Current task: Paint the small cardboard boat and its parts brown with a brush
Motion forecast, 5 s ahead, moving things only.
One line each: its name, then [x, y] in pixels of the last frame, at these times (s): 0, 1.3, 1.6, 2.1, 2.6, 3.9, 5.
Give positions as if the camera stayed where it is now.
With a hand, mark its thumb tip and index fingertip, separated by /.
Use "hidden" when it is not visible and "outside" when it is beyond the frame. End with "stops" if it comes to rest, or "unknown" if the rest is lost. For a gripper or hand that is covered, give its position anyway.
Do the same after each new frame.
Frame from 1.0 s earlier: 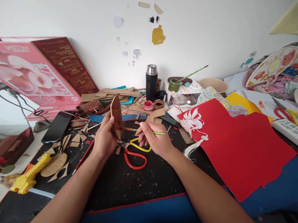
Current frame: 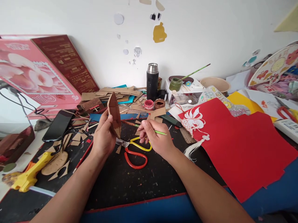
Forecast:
small brown cardboard boat: [114, 115] [127, 121] [124, 119] [124, 120] [126, 121] stops
thin green-handled paintbrush: [146, 128] [154, 124] [152, 124] [149, 126] stops
left hand: [114, 113]/[114, 108] [125, 118]/[127, 113] [123, 116]/[125, 112] [123, 116]/[127, 113] [122, 120]/[130, 119] [125, 122]/[133, 120] [123, 120]/[129, 118]
right hand: [143, 120]/[139, 132] [149, 115]/[144, 124] [150, 115]/[144, 126] [147, 118]/[142, 130] [145, 119]/[140, 131] [147, 117]/[140, 129] [147, 118]/[140, 131]

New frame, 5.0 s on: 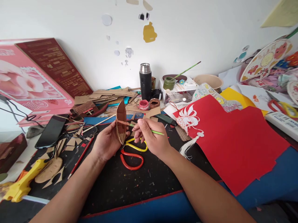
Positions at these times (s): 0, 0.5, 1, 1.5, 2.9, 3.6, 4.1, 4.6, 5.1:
small brown cardboard boat: [122, 121] [121, 121] [119, 121] [117, 120] [121, 121] [124, 124] [126, 126] stops
thin green-handled paintbrush: [141, 128] [140, 128] [139, 131] [138, 132] [142, 127] [148, 122] [153, 117] [165, 113] [153, 114]
left hand: [117, 122]/[124, 119] [116, 122]/[123, 120] [115, 121]/[122, 116] [113, 121]/[121, 115] [116, 122]/[124, 119] [120, 123]/[127, 120] [122, 125]/[128, 120] stops
right hand: [139, 119]/[134, 132] [138, 120]/[133, 133] [136, 121]/[132, 135] [136, 122]/[132, 137] [141, 116]/[135, 129] [149, 110]/[141, 122] [156, 104]/[146, 117] [166, 98]/[155, 110] [159, 103]/[149, 115]

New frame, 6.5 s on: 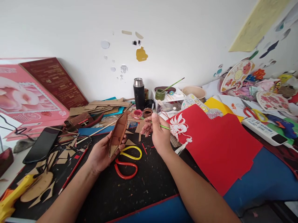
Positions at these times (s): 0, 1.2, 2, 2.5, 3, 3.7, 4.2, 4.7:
small brown cardboard boat: [118, 134] [113, 129] [114, 127] [104, 124] [100, 123] [106, 124] stops
thin green-handled paintbrush: [151, 123] [138, 132] [135, 135] [132, 139] [132, 138] [133, 136] stops
left hand: [113, 134]/[122, 128] [112, 128]/[116, 125] [114, 131]/[114, 127] [105, 126]/[103, 127] [101, 125]/[101, 123] [105, 127]/[104, 125] stops
right hand: [153, 111]/[145, 121] [137, 122]/[133, 134] [133, 124]/[131, 139] [129, 129]/[129, 143] [130, 128]/[129, 141] [132, 125]/[130, 138] stops

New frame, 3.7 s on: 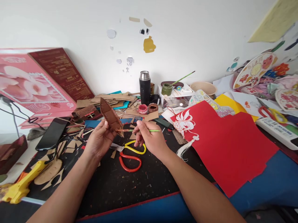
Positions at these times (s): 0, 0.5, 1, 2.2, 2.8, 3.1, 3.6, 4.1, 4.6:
small brown cardboard boat: [111, 117] [111, 117] [111, 117] [107, 116] [106, 117] [103, 116] [101, 116] [102, 116] [106, 116]
left hand: [110, 120]/[109, 118] [110, 120]/[109, 119] [110, 120]/[109, 118] [107, 118]/[106, 118] [106, 118]/[106, 119] [103, 117]/[102, 117] [99, 119]/[99, 119] [101, 117]/[101, 118] [106, 118]/[106, 119]
right hand: [137, 119]/[135, 133] [138, 120]/[135, 132] [137, 121]/[135, 133] [134, 123]/[133, 136] [135, 122]/[133, 134] [135, 123]/[133, 135] [135, 123]/[133, 136] [137, 122]/[132, 134] [134, 124]/[131, 137]

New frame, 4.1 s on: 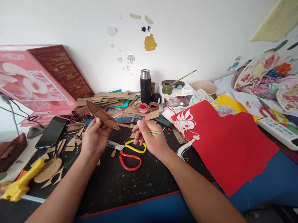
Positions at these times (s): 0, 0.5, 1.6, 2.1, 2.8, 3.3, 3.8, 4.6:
small brown cardboard boat: [102, 115] [106, 115] [112, 117] [113, 117] [106, 115] [111, 117] [115, 119] [125, 124]
left hand: [101, 116]/[101, 116] [106, 117]/[107, 117] [113, 119]/[111, 117] [114, 120]/[111, 117] [107, 118]/[105, 116] [112, 118]/[110, 118] [114, 120]/[115, 118] [123, 123]/[125, 121]
right hand: [138, 121]/[133, 132] [135, 123]/[132, 136] [135, 123]/[134, 135] [134, 123]/[134, 136] [133, 125]/[134, 137] [134, 123]/[135, 135] [135, 122]/[135, 135] [138, 120]/[137, 132]

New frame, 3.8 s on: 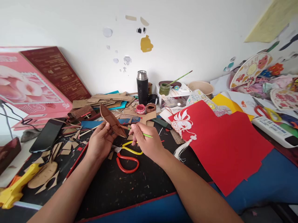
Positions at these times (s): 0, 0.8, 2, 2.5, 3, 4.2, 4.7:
small brown cardboard boat: [112, 121] [122, 126] [111, 120] [117, 123] [109, 120] [99, 119] [102, 122]
left hand: [111, 122]/[112, 121] [120, 125]/[122, 123] [110, 121]/[110, 122] [115, 123]/[116, 122] [108, 120]/[108, 121] [95, 121]/[96, 120] [96, 121]/[99, 113]

